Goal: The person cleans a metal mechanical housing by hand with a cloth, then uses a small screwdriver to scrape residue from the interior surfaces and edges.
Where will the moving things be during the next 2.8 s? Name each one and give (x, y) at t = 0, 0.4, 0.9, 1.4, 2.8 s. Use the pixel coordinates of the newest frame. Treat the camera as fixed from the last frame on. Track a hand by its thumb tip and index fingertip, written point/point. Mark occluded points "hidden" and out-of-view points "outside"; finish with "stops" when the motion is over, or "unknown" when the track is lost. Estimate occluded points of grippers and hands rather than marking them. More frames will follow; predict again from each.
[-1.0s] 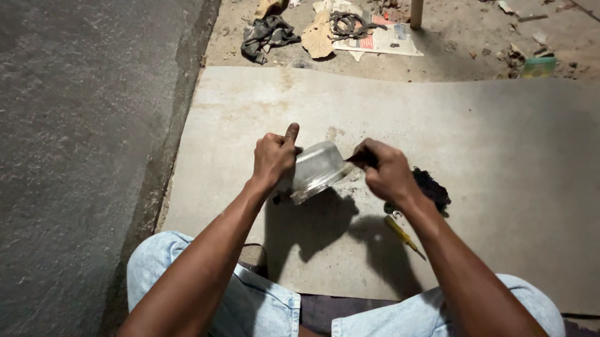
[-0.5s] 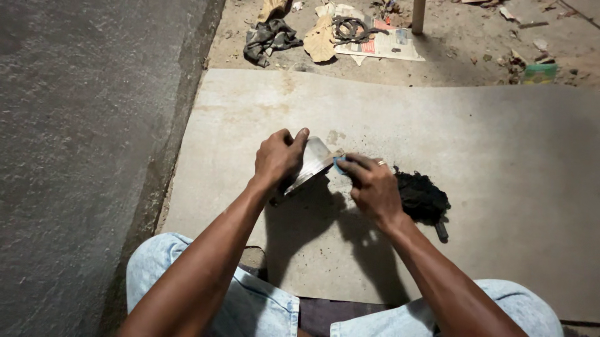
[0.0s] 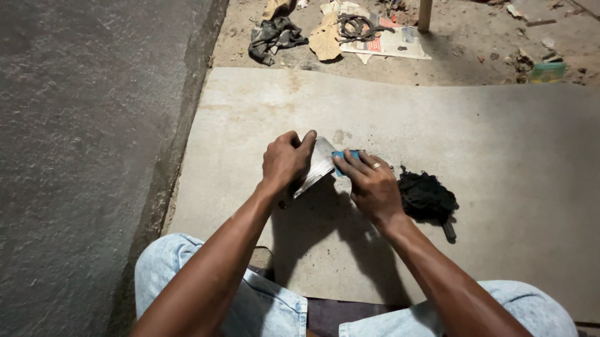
small blue cloth piece: (342, 160) (327, 175) (330, 178) (332, 181) (362, 156)
left hand: (314, 135)/(305, 155) (317, 134)/(303, 152) (322, 139)/(309, 156) (327, 140)/(313, 154) (322, 142)/(309, 153)
right hand: (345, 180)/(327, 169) (347, 177)/(320, 172) (353, 180)/(336, 176) (350, 176)/(339, 174) (371, 163)/(358, 159)

